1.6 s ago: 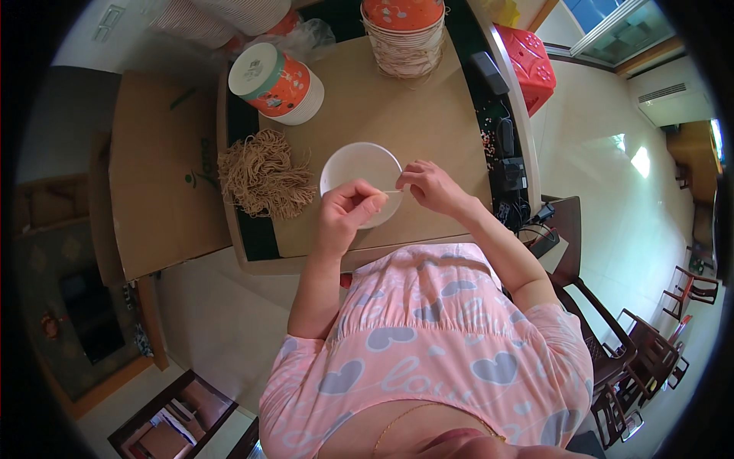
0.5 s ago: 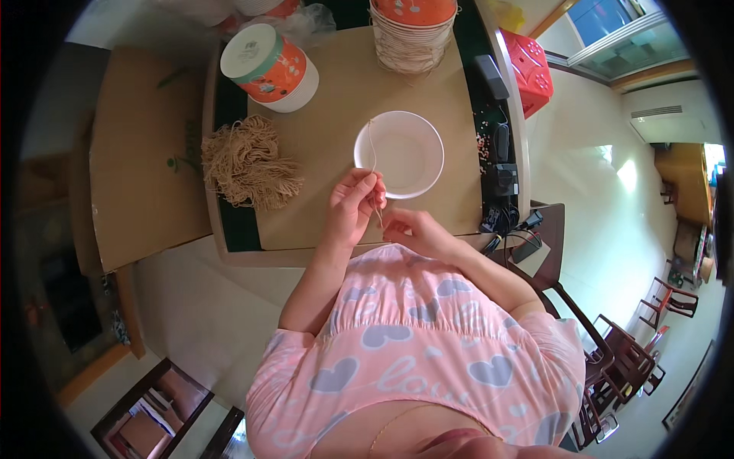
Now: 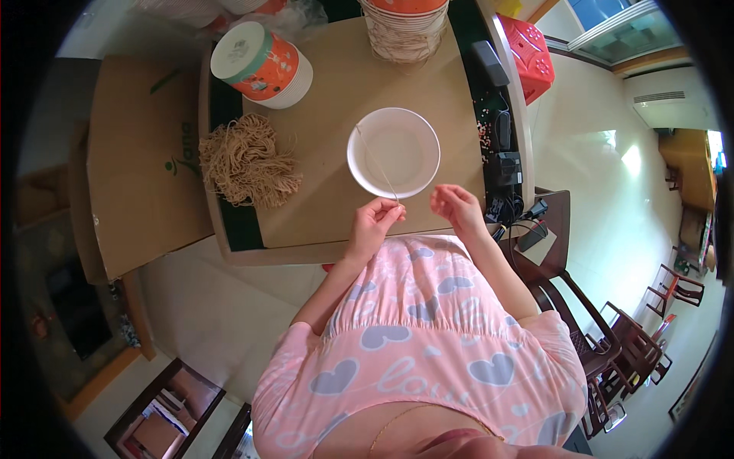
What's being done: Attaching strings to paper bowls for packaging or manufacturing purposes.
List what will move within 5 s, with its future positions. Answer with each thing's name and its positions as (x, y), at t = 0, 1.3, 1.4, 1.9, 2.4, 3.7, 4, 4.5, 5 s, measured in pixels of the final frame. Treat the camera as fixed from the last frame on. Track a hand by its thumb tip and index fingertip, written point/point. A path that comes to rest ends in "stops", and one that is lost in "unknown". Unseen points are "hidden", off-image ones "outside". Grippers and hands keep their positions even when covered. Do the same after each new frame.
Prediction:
orange and white paper bowl: (393, 153) (393, 153) (389, 155) (375, 151) (376, 152) (392, 173) stops
beige string: (385, 179) (372, 179) (363, 174) (388, 184) (390, 184) (412, 176) (408, 203) (416, 180) (417, 180)
left hand: (398, 208)/(401, 208) (427, 192)/(429, 176) (415, 194)/(419, 179) (394, 184)/(400, 165) (399, 184)/(406, 167) (416, 177)/(415, 180) (404, 215)/(403, 202) (408, 187)/(410, 172) (421, 186)/(413, 187)
right hand: (444, 189)/(435, 187) (443, 182)/(436, 189) (439, 180)/(434, 188) (412, 177)/(406, 182) (412, 175)/(406, 178) (419, 179)/(423, 175) stops

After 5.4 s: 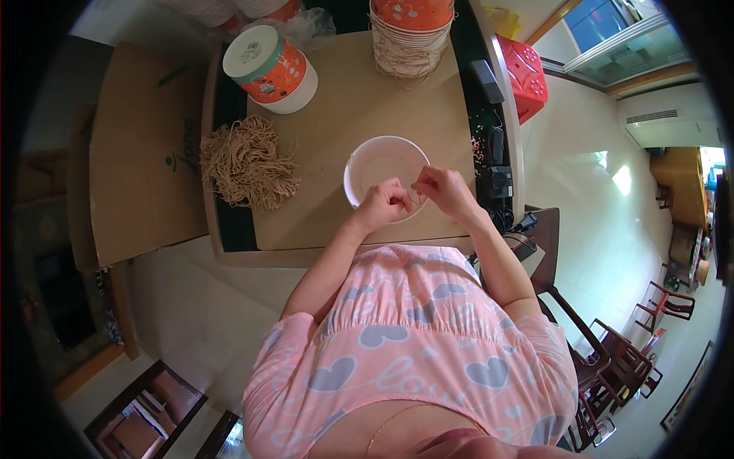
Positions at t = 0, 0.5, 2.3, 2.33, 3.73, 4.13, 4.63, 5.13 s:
left hand: (404, 204)/(409, 206) (412, 201)/(414, 200) (412, 189)/(413, 190) (412, 190)/(414, 191) (396, 197)/(394, 197) stops
right hand: (417, 187)/(422, 186) (423, 189)/(420, 189) (427, 195)/(422, 186) (426, 195)/(422, 186) (410, 202)/(411, 196) (414, 200)/(414, 193) (412, 200)/(412, 199) (410, 203)/(411, 201)

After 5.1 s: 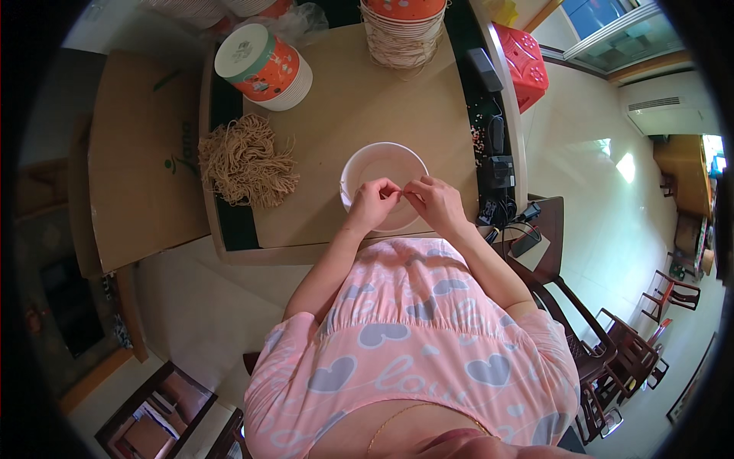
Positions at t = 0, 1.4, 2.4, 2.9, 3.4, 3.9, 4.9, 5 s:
orange and white paper bowl: (384, 186) (382, 187) (382, 186) (383, 187) (383, 187) (383, 187) (386, 204) (387, 206)
right hand: (409, 195)/(410, 193) (409, 196)/(412, 193) (406, 196)/(408, 189) (407, 194)/(409, 191) (407, 193)/(409, 192) (409, 193)/(412, 190) (428, 197)/(430, 193) (428, 197)/(430, 193)

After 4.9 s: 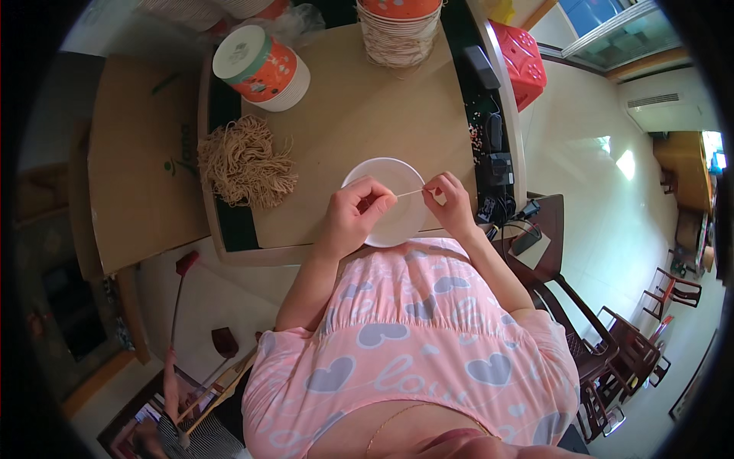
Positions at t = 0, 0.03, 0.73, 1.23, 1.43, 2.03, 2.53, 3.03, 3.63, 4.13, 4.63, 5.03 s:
orange and white paper bowl: (384, 202) (385, 204) (406, 212) (414, 211) (413, 171) outside outside stops
beige string: (407, 193) (407, 192) (358, 216) hidden hidden hidden hidden hidden hidden hidden hidden hidden
orange and white paper bowl: (255, 64) (255, 64) (255, 64) (255, 64) (255, 64) (255, 64) (253, 61) (234, 45) (356, 177) (374, 191) (358, 188) (355, 183)
orange and white paper bowl: hidden hidden hidden hidden hidden hidden hidden hidden (392, 177) (378, 187) (367, 184) (372, 170)
left hand: (391, 199)/(389, 202) (390, 198)/(387, 201) (373, 193)/(371, 191) (376, 194)/(373, 199) (369, 153)/(366, 137) outside (260, 72)/(256, 65) (238, 50)/(230, 46) (316, 185)/(321, 179) (321, 181)/(324, 175) (303, 179)/(315, 172) (308, 180)/(313, 171)
right hand: (427, 194)/(428, 191) (427, 194)/(428, 191) (433, 164)/(432, 169) (432, 192)/(426, 192) (442, 128)/(426, 128) outside (469, 131)/(464, 126) (462, 132)/(454, 130) (412, 137)/(419, 137) (405, 155)/(408, 151) (401, 159)/(405, 152) (412, 150)/(417, 144)

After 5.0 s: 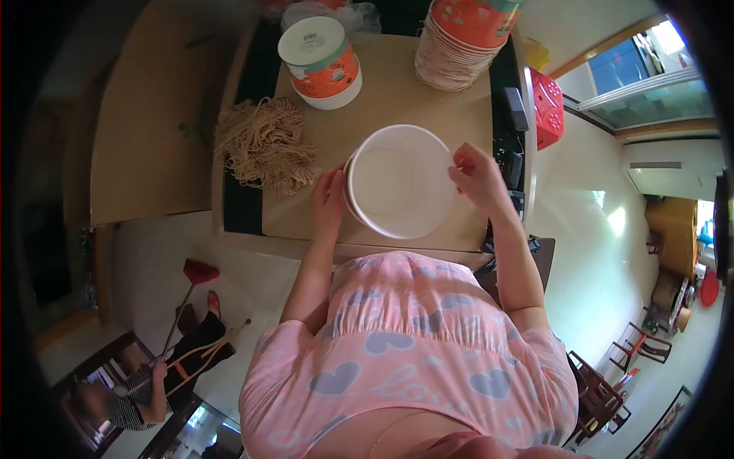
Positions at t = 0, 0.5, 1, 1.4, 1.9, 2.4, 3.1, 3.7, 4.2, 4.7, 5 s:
orange and white paper bowl: (387, 190) (384, 184) (384, 184) (384, 184) (384, 184) (384, 184) (384, 184) (370, 172) (367, 173) (378, 161) (377, 160)
orange and white paper bowl: (403, 181) (489, 146) (464, 160) stops
beige string: hidden hidden (263, 109) (195, 198) (409, 243) (415, 241) (421, 233) (391, 201) (385, 199) (396, 188) (395, 186)
left hand: (337, 176)/(343, 168) (316, 161)/(318, 156) (268, 106)/(267, 106) (135, 217)/(139, 214) (402, 241)/(392, 241) (407, 237)/(401, 242) (414, 236)/(412, 229) (374, 199)/(372, 193) (378, 195)/(377, 188) (388, 184)/(387, 176) (388, 183)/(388, 175)
right hand: (450, 172)/(455, 168) (524, 166)/(527, 168) (501, 168)/(503, 169) (510, 152)/(515, 138) (408, 246)/(410, 241) (415, 248)/(416, 242) (426, 238)/(426, 234) (396, 202)/(402, 198) (396, 203)/(400, 200) (402, 199)/(408, 194) (402, 197)/(407, 191)

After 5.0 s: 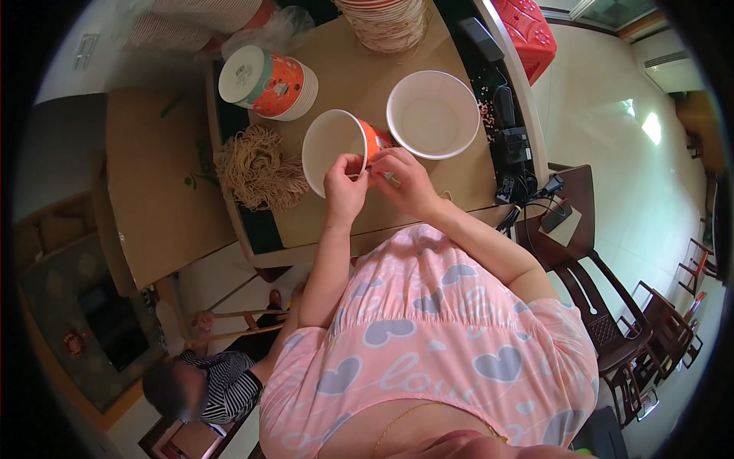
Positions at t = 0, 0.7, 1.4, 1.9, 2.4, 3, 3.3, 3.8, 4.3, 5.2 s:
orange and white paper bowl: (342, 153) (341, 153) (342, 154) (343, 154) (343, 155) (352, 178) (354, 184) stops
beige string: (369, 171) (369, 170) (371, 170) (371, 170) (372, 170) (383, 172) (391, 179) (388, 198) (378, 182) (390, 191)
right hand: (378, 180)/(378, 172) (379, 177)/(380, 170) (381, 165)/(385, 160) (381, 164)/(384, 159) (381, 163)/(385, 158) (391, 170)/(392, 163) (400, 183)/(399, 175) (380, 232)/(377, 225) (389, 181)/(390, 177) (421, 203)/(409, 180)

